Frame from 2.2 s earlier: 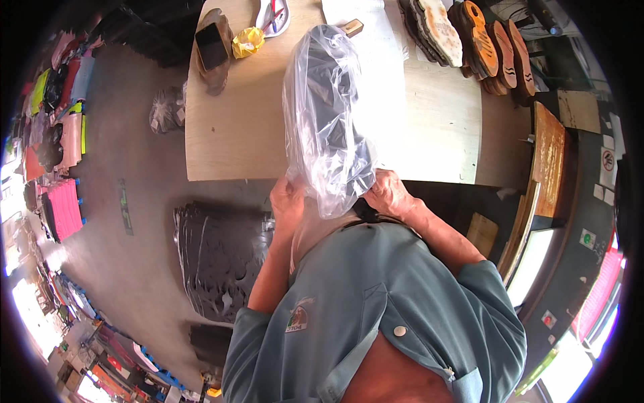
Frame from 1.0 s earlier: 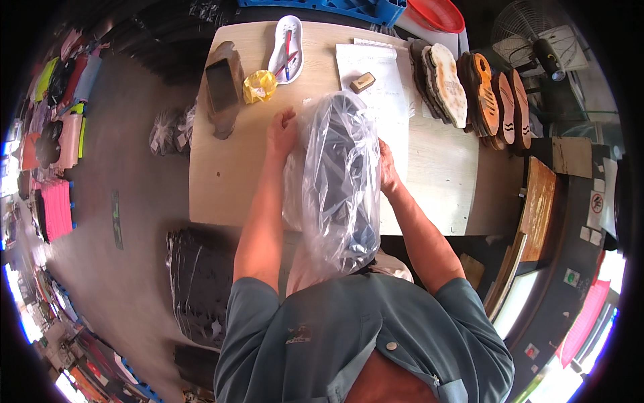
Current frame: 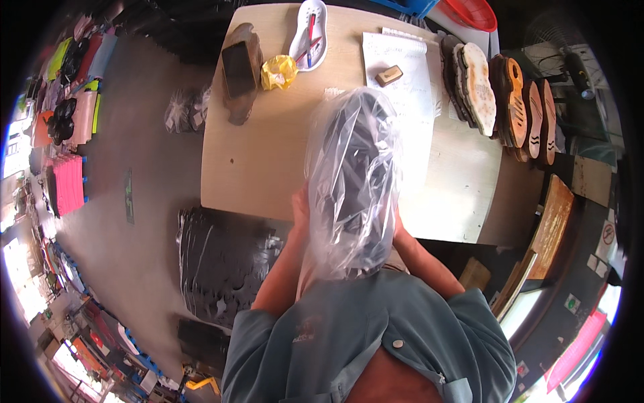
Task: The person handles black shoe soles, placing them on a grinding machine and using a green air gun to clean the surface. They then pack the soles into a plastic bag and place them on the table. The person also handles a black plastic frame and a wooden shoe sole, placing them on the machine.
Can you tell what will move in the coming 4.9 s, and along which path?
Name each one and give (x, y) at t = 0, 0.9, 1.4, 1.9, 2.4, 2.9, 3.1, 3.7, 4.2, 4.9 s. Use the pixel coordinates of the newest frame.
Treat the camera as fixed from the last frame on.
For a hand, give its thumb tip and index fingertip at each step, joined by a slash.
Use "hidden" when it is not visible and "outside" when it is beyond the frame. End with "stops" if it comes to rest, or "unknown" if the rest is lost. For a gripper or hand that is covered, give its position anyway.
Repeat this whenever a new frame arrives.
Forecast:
clear plastic bag: (352, 181) (352, 168) (352, 169) (355, 170) (361, 178) (371, 182) (371, 183) (371, 182) (378, 167) (386, 169)
stack of black shoe soles: (360, 179) (360, 179) (360, 179) (360, 179) (366, 181) (369, 183) (368, 185) (370, 185) (372, 172) (383, 173)
left hand: (311, 179)/(318, 175) (314, 223)/(313, 221) (322, 241)/(319, 230) (343, 252)/(342, 249) (308, 189)/(309, 174) (320, 146)/(323, 137) (319, 169)/(318, 154) (314, 185)/(316, 171) (334, 140)/(335, 151) (340, 134)/(338, 149)
right hand: (374, 192)/(369, 185) (361, 223)/(367, 205) (366, 222)/(369, 207) (365, 213)/(364, 207) (376, 198)/(371, 195) (378, 193)/(371, 191) (381, 191)/(374, 190) (371, 180)/(364, 181) (366, 160)/(359, 167) (386, 168)/(374, 178)

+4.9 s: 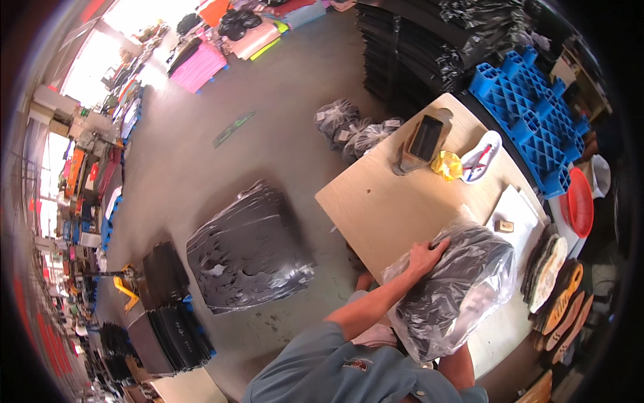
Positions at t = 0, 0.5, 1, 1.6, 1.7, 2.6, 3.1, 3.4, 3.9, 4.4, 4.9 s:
clear plastic bag: (455, 288) (445, 296) (479, 281) (436, 244) (437, 245) (439, 242) (426, 241) (424, 240) (414, 250) (436, 244) (435, 248)
stack of black shoe soles: (457, 288) (445, 296) (482, 282) (451, 255) (454, 253) (428, 237) (418, 238) (422, 247) (421, 252) (445, 253) (445, 260)
left hand: (447, 241)/(432, 250) (439, 245)/(431, 250) (468, 200)/(472, 221) (456, 216)/(437, 234) (453, 212)/(436, 231) (421, 177)/(443, 182) (416, 181)/(431, 187) (412, 192)/(424, 198) (408, 200)/(415, 205) (390, 265)/(389, 249) (398, 294)/(397, 253)
right hand: (458, 287)/(443, 288) (455, 302)/(436, 301) (521, 267)/(489, 252) (496, 253)/(476, 265) (492, 251)/(475, 264) (474, 227)/(471, 220) (471, 192)/(460, 190) (466, 194)/(451, 203) (456, 221)/(449, 208) (489, 196)/(471, 188) (498, 222)/(491, 208)

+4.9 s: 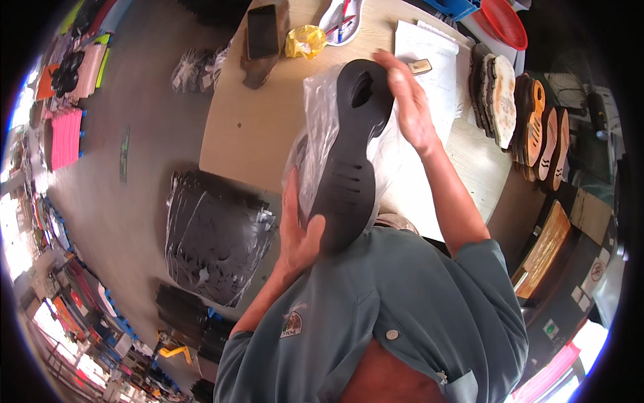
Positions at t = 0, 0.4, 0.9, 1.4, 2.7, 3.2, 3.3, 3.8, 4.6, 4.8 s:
clear plastic bag: (332, 146) (317, 141) (325, 135) (331, 132) (329, 130) (339, 131) (335, 128) (354, 118) (360, 128) (346, 136)
stack of black shoe soles: (350, 156) (342, 160) (347, 162) (351, 151) (341, 137) stops
left hand: (324, 219)/(298, 174) (334, 218)/(299, 173) (355, 231)/(306, 176) (345, 224)/(301, 169) (301, 201)/(285, 162) (316, 95)/(317, 92) (335, 73)/(338, 74) (369, 29)/(365, 32) (319, 140)/(311, 117) (285, 171)/(278, 157)
right hand: (396, 73)/(380, 59) (369, 98)/(393, 71) (388, 94)/(393, 79) (397, 79)/(402, 72) (389, 137)/(386, 126) (403, 108)/(398, 103) (399, 97)/(394, 93) (418, 89)/(414, 91) (432, 79)/(426, 44) (398, 141)/(392, 124)

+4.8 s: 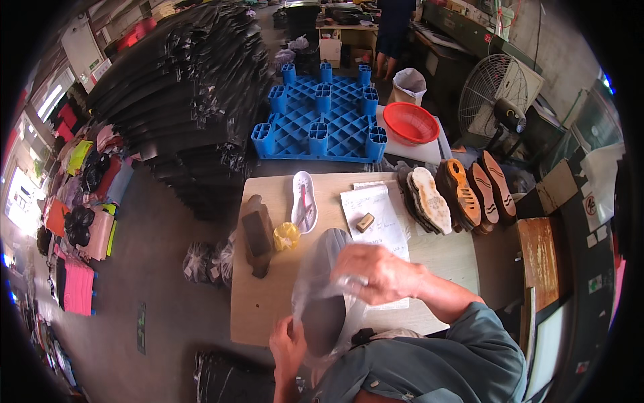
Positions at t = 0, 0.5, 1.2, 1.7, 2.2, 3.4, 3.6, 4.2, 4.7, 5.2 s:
clear plastic bag: (327, 290) (329, 292) (324, 307) (326, 301) (313, 296) (313, 275) (320, 276) (309, 303) (322, 298) (327, 293)
left hand: (299, 326)/(292, 318) (311, 354)/(306, 355) (287, 336)/(292, 335) (301, 341)/(300, 339) (355, 297)/(347, 282) (292, 302)/(299, 306) (323, 298)/(310, 285) (318, 297)/(318, 288) (312, 302)/(316, 298) (302, 303)/(308, 298)
right hand: (347, 280)/(339, 274) (317, 308)/(317, 301) (345, 299)/(315, 275) (343, 311)/(315, 287) (340, 296)/(306, 276) (310, 308)/(294, 303) (315, 326)/(289, 313) (323, 297)/(314, 296) (326, 299)/(318, 293) (298, 286)/(312, 300)

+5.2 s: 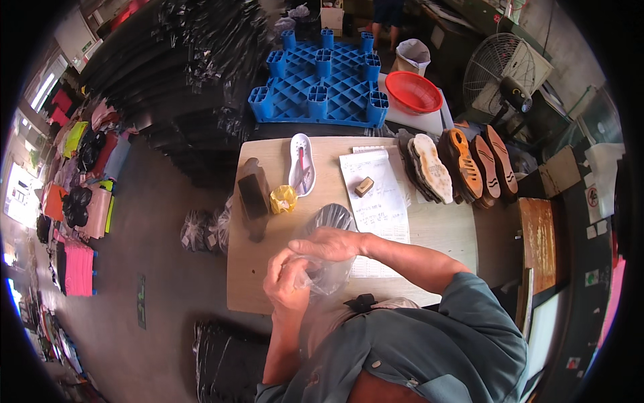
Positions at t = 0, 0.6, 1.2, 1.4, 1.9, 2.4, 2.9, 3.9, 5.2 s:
clear plastic bag: (324, 257) (323, 259) (300, 268) (295, 272) (289, 273) (288, 283) (266, 295) (269, 284) (417, 374)
stack of black shoe soles: (326, 252) (326, 252) (326, 252) (326, 252) (326, 252) (310, 271) (283, 284) (276, 279) (406, 370)
left hand: (298, 267)/(304, 261) (315, 272)/(321, 257) (290, 287)/(309, 288) (291, 288)/(307, 295) (292, 255)/(295, 234) (311, 309)/(276, 290) (295, 313)/(261, 303) (289, 305)/(255, 295) (425, 359)/(427, 353)
right hand: (294, 249)/(309, 265) (297, 228)/(303, 240) (305, 202)/(318, 213) (316, 187)/(319, 215) (310, 278)/(302, 268) (295, 213)/(310, 250) (255, 222)/(286, 252) (271, 246)/(274, 240) outside

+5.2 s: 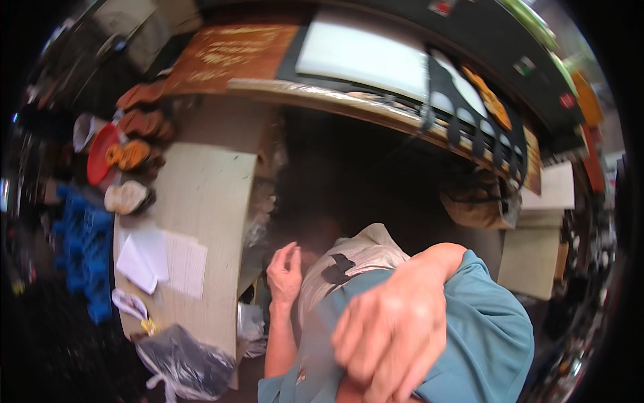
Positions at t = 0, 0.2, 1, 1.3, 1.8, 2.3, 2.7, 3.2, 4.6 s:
orange sole-shaped cutting die: (487, 98) (487, 98) (481, 91) (487, 97) (534, 146) (535, 161) stops
black rubber sheet with cutouts: (473, 113) (473, 113) (473, 113) (473, 113) (473, 113) (481, 113) (480, 110) (526, 105) (547, 135)
left hand: (296, 252)/(294, 244) (310, 226)/(309, 218) (448, 100)/(447, 85) (440, 102)/(437, 85) (431, 99)/(427, 81) (415, 88)/(406, 72) (427, 74)/(417, 77) (526, 164)/(527, 158) (488, 92)/(484, 86)
right hand: (396, 390)/(381, 392) (371, 220)/(365, 207) (478, 119)/(488, 98) (480, 128)/(490, 110) (523, 163)/(532, 164) (514, 153)/(521, 148) (508, 150)/(515, 144) (523, 130)/(520, 111) unknown

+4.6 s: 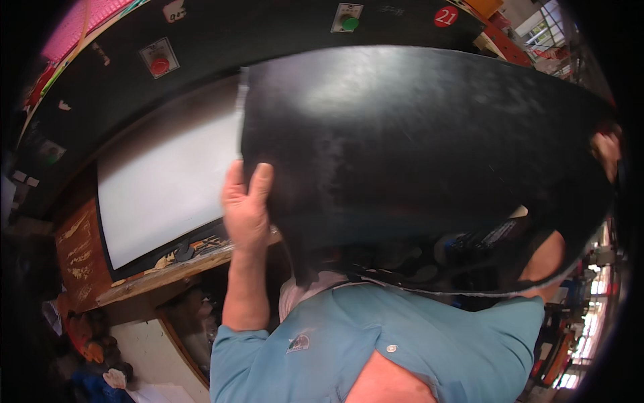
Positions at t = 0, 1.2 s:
black rubber sheet with cutouts: (413, 161) (292, 138)
left hand: (265, 167)/(263, 147) (222, 134)/(203, 121)
right hand: (593, 141)/(584, 131) (297, 139)/(304, 116)

